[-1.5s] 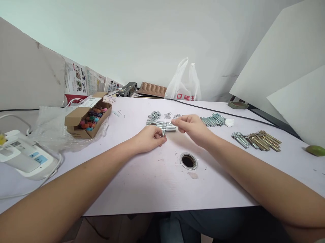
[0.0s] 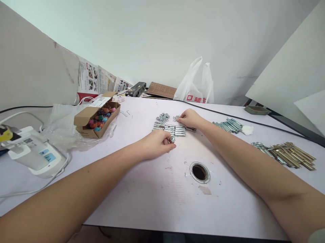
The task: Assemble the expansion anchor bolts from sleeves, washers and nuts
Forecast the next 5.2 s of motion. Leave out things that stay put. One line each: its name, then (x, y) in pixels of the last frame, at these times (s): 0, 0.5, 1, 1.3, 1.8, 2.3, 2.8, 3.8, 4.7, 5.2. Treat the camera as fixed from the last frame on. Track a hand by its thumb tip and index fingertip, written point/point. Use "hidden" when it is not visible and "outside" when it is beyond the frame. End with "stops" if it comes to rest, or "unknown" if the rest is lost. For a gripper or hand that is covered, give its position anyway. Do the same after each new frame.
steel hex nut: hidden hidden hidden hidden hidden (166, 119) (174, 121) (182, 145) (171, 138) (173, 141)
right hand: (177, 121)/(180, 123) (175, 129)/(184, 133) (170, 136)/(181, 138) (170, 137)/(182, 138) (170, 121)/(171, 121) (167, 122)/(168, 122) (178, 125)/(177, 126) (182, 143)/(178, 145) (182, 137)/(173, 133) (174, 140)/(172, 137)

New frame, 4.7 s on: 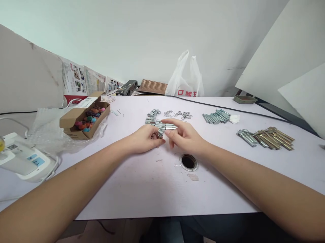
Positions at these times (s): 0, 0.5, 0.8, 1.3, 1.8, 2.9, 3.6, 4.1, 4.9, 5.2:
silver anchor bolt: (160, 134) (161, 133) (163, 135) (162, 134) (161, 135) (162, 137) (243, 145) hidden hidden hidden
left hand: (165, 141)/(161, 144) (164, 141)/(156, 144) (165, 142)/(165, 142) (167, 144)/(160, 144) (166, 144)/(162, 144) (167, 145)/(161, 146) (170, 146)/(165, 147) (169, 143)/(164, 148) (165, 143)/(164, 148) (164, 143)/(164, 147)
right hand: (168, 130)/(161, 127) (162, 134)/(161, 131) (172, 138)/(161, 134) (166, 145)/(171, 140) (178, 116)/(176, 138) (171, 125)/(179, 141) (229, 138)/(245, 142) (216, 124)/(230, 132) (194, 110)/(197, 110) (205, 121)/(210, 121)

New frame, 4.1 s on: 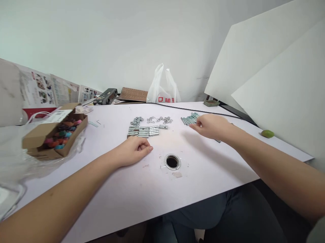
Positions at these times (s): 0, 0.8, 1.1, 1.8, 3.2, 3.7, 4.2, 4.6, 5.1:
silver anchor bolt: hidden hidden (182, 120) (147, 141) (149, 143) stops
left hand: (153, 149)/(150, 154) (150, 150)/(149, 155) (149, 150)/(150, 154) (148, 135)/(145, 144) (153, 149)/(148, 153) (151, 153)/(149, 153) (153, 146)/(151, 152) stops
right hand: (191, 127)/(202, 132) (173, 116)/(176, 116) (183, 125)/(187, 125) (150, 141)/(154, 145) (148, 140)/(147, 140) (150, 146)/(146, 142) (153, 124)/(155, 124) (152, 125)/(155, 125) (160, 117)/(164, 116)

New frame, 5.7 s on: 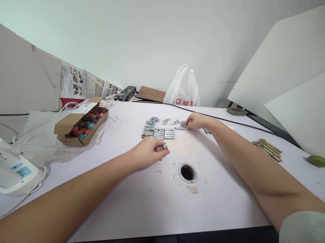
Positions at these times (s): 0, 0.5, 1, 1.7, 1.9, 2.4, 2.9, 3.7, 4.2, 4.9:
small steel washer: hidden hidden (184, 125) (165, 146) (165, 143) (163, 147) (164, 146) (164, 147) (163, 149) hidden
steel hex nut: hidden hidden hidden hidden hidden hidden hidden hidden (156, 120) (163, 142)
right hand: (189, 129)/(187, 127) (188, 128)/(187, 125) (187, 128)/(187, 127) (168, 147)/(170, 147) (168, 146)/(169, 146) (166, 150)/(166, 146) (184, 128)/(188, 128) (182, 125)/(184, 125) (159, 122)/(159, 121) (168, 145)/(165, 145)

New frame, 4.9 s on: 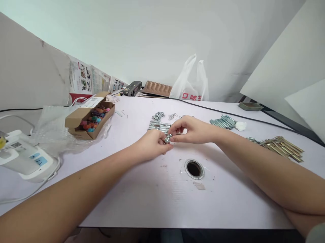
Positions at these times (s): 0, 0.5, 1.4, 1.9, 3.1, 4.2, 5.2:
silver anchor bolt: (167, 138) (166, 139) (168, 141) (169, 142) (207, 126) (252, 142) (250, 148)
left hand: (173, 147)/(166, 149) (173, 147)/(167, 149) (174, 147)/(168, 150) (173, 148)/(168, 150) (178, 150)/(173, 148) (173, 149)/(172, 152) (175, 144)/(170, 148)
right hand: (174, 139)/(171, 140) (173, 141)/(169, 142) (181, 130)/(191, 147) (182, 128)/(176, 142) (199, 121)/(208, 127) (249, 147)/(258, 150) (204, 123)/(207, 126)

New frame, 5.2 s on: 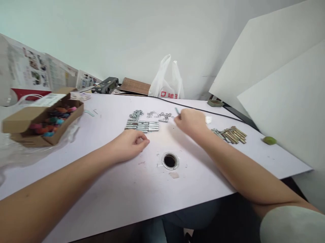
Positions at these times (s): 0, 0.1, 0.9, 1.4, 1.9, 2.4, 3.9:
silver anchor bolt: (178, 113) (158, 123) (146, 138) stops
silver expansion sleeve: hidden hidden hidden (154, 132) (151, 132) (148, 135) (147, 136)
right hand: (178, 120)/(181, 122) (164, 128)/(167, 132) (165, 122)/(166, 122) (160, 133)/(158, 132) (156, 130)/(152, 128) (151, 137)/(141, 134) (146, 132)/(159, 140)

